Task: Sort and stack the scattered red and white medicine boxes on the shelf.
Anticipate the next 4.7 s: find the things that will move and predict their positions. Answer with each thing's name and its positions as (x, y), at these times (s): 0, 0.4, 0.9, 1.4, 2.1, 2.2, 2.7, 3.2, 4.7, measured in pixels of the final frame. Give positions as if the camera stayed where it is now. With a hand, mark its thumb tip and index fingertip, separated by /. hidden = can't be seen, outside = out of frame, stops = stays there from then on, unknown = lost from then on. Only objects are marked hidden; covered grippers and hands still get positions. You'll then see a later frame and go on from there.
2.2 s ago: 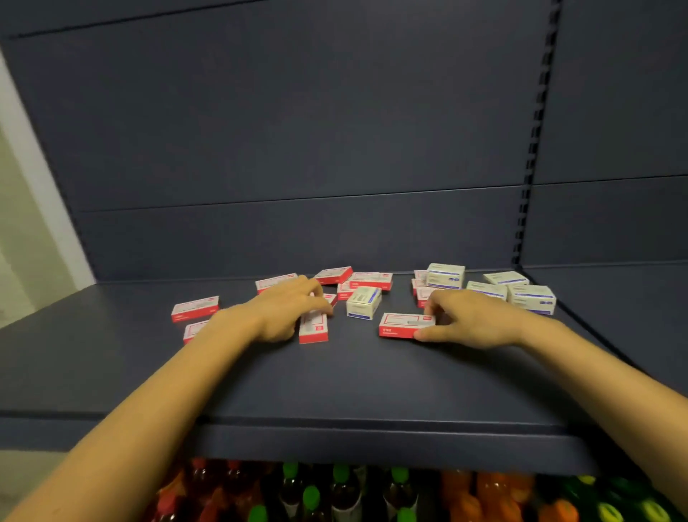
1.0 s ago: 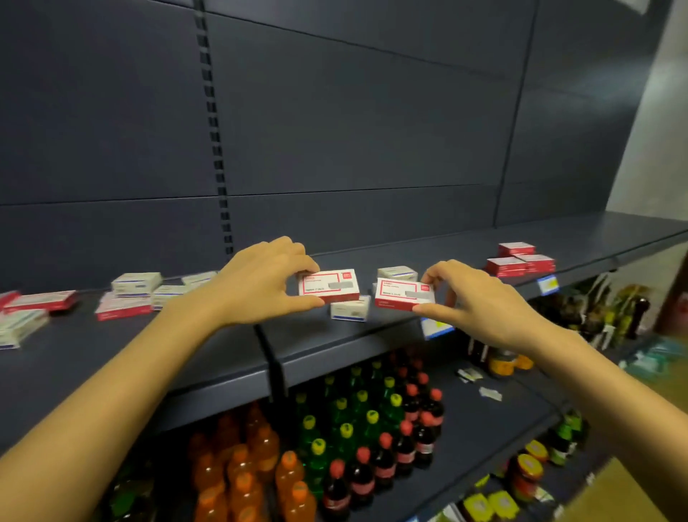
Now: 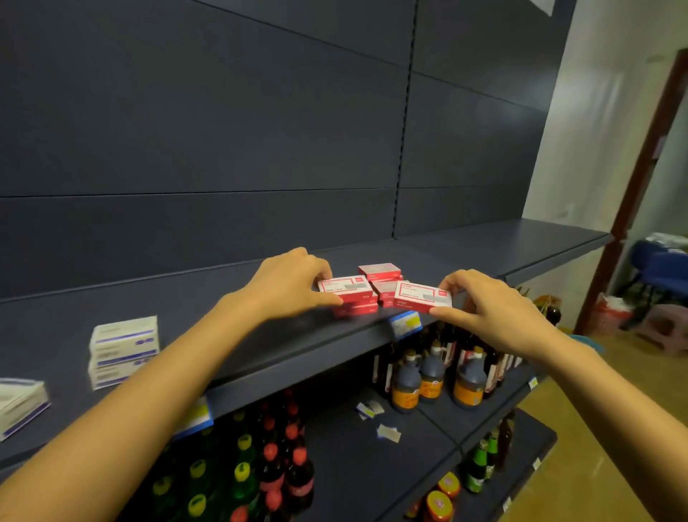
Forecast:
red and white medicine box: (423, 297) (418, 274) (393, 278) stops
left hand: (345, 297)/(330, 279) (354, 293)/(344, 281) (317, 260)/(306, 258) (42, 395)/(14, 393) unknown
right hand: (425, 307)/(436, 290) (421, 282)/(426, 270) (398, 273)/(389, 254) (196, 340)/(171, 326) unknown

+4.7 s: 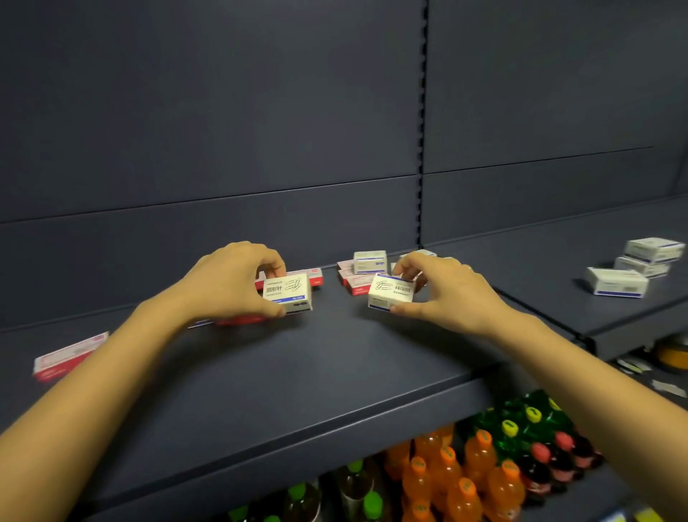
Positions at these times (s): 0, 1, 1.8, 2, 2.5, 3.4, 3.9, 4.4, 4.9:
white box with blue stripe: (288, 293) (572, 265) (660, 195) outside (687, 233) (665, 248) stops
white box with blue stripe: (391, 293) (625, 257) (611, 265) stops
left hand: (290, 306)/(289, 277) (574, 279)/(564, 253) (661, 208)/(650, 189) outside/(677, 188) outside/(668, 222) outside/(664, 301) (667, 468)/(602, 452) (479, 347)/(440, 335) (419, 295)/(394, 283)
right hand: (387, 306)/(392, 275) (638, 265)/(630, 246) outside/(683, 211) outside outside outside/(679, 244) (565, 313)/(529, 300) (478, 268)/(462, 252) (448, 280)/(461, 263)

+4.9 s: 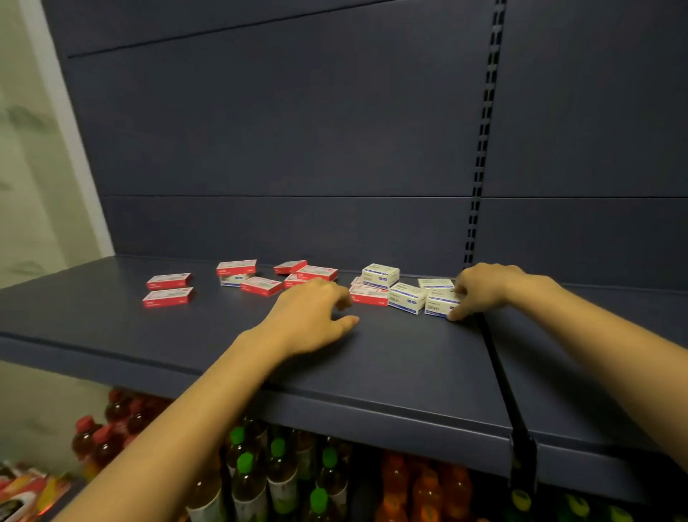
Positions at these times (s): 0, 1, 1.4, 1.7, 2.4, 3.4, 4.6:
white box with blue stripe: (407, 298) (418, 281) (551, 288) outside outside outside outside
white box with blue stripe: (442, 305) (553, 332) outside outside outside hidden hidden
white box with blue stripe: (435, 285) (435, 285) (435, 285) (435, 285) (435, 285) (435, 285) (463, 284)
left hand: (360, 312)/(353, 296) (418, 293)/(425, 267) (552, 311)/(558, 277) outside outside (382, 270)/(371, 270) (369, 285)/(386, 266)
right hand: (445, 317)/(468, 304) (540, 342)/(570, 318) outside outside outside (496, 270)/(483, 253) (455, 286)/(465, 266)

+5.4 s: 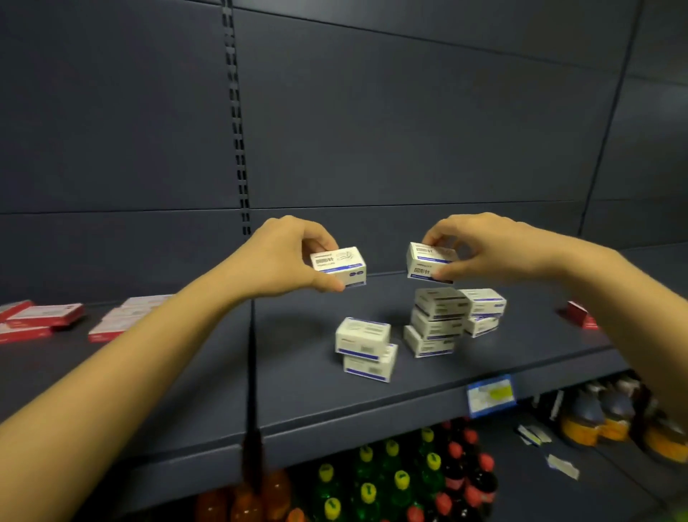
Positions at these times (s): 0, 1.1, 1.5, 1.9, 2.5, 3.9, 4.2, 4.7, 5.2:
white box with blue stripe: (340, 268) (455, 356) stops
white box with blue stripe: (432, 263) (495, 341) stops
red and white medicine box: (46, 314) (46, 314) (46, 314) (46, 314) (46, 314) (82, 262) (246, 254) (530, 301) (618, 284)
red and white medicine box: (114, 328) (114, 328) (114, 328) (114, 328) (122, 330) (200, 302) (342, 293) (659, 330) outside
left hand: (345, 287)/(341, 257) (481, 357)/(455, 330) (337, 302)/(317, 292) (69, 330)/(50, 330) outside (75, 278)/(97, 243) (244, 267)/(259, 226) (539, 317)/(538, 273) (627, 295)/(618, 266)
right hand: (429, 273)/(419, 248) (499, 346)/(471, 320) (447, 259)/(428, 249) (253, 277)/(241, 271) (110, 346)/(139, 318) (192, 309)/(211, 281) (345, 306)/(352, 273) (678, 346)/(666, 310) outside

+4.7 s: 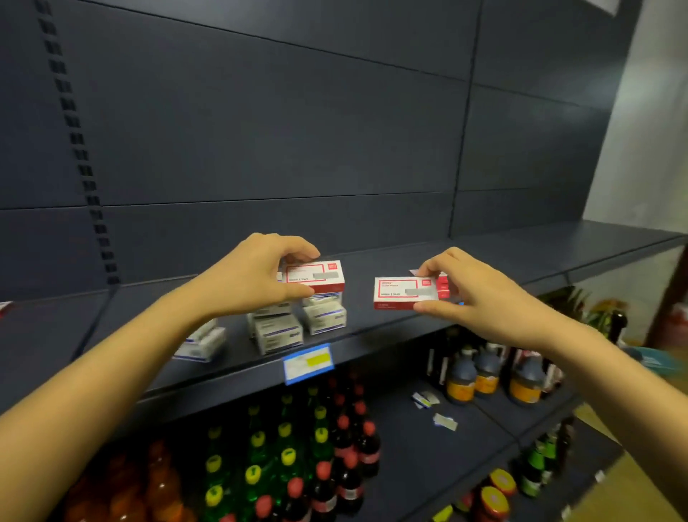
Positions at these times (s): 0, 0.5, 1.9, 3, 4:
red and white medicine box: (314, 277) (424, 259) hidden hidden hidden
red and white medicine box: (406, 292) (502, 273) hidden hidden hidden
left hand: (316, 289)/(323, 253) (427, 268)/(426, 245) (271, 317)/(232, 314) outside outside
right hand: (411, 302)/(414, 276) (506, 280)/(506, 264) (361, 270)/(337, 256) outside outside

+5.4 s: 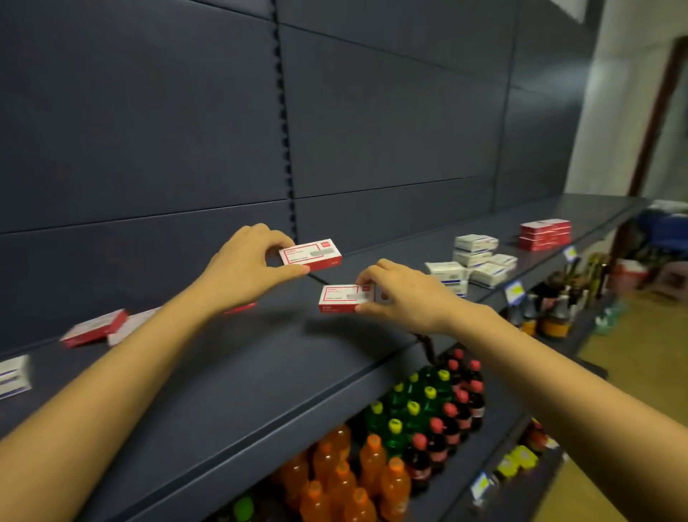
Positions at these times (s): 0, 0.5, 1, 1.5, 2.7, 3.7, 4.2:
red and white medicine box: (311, 255) (466, 258) (501, 249) (506, 214) (536, 220) hidden hidden
red and white medicine box: (345, 298) (511, 292) (548, 267) (536, 226) (535, 218) hidden hidden
left hand: (308, 265)/(301, 246) (472, 266)/(455, 250) (510, 256)/(491, 241) (512, 219)/(497, 206) (542, 221)/(529, 217) (476, 243)/(455, 245) (391, 369)/(351, 380)
right hand: (351, 303)/(354, 278) (524, 295)/(512, 273) (561, 272)/(545, 255) (546, 229)/(533, 219) (542, 218)/(531, 216) (498, 225)/(478, 219) (404, 301)/(376, 296)

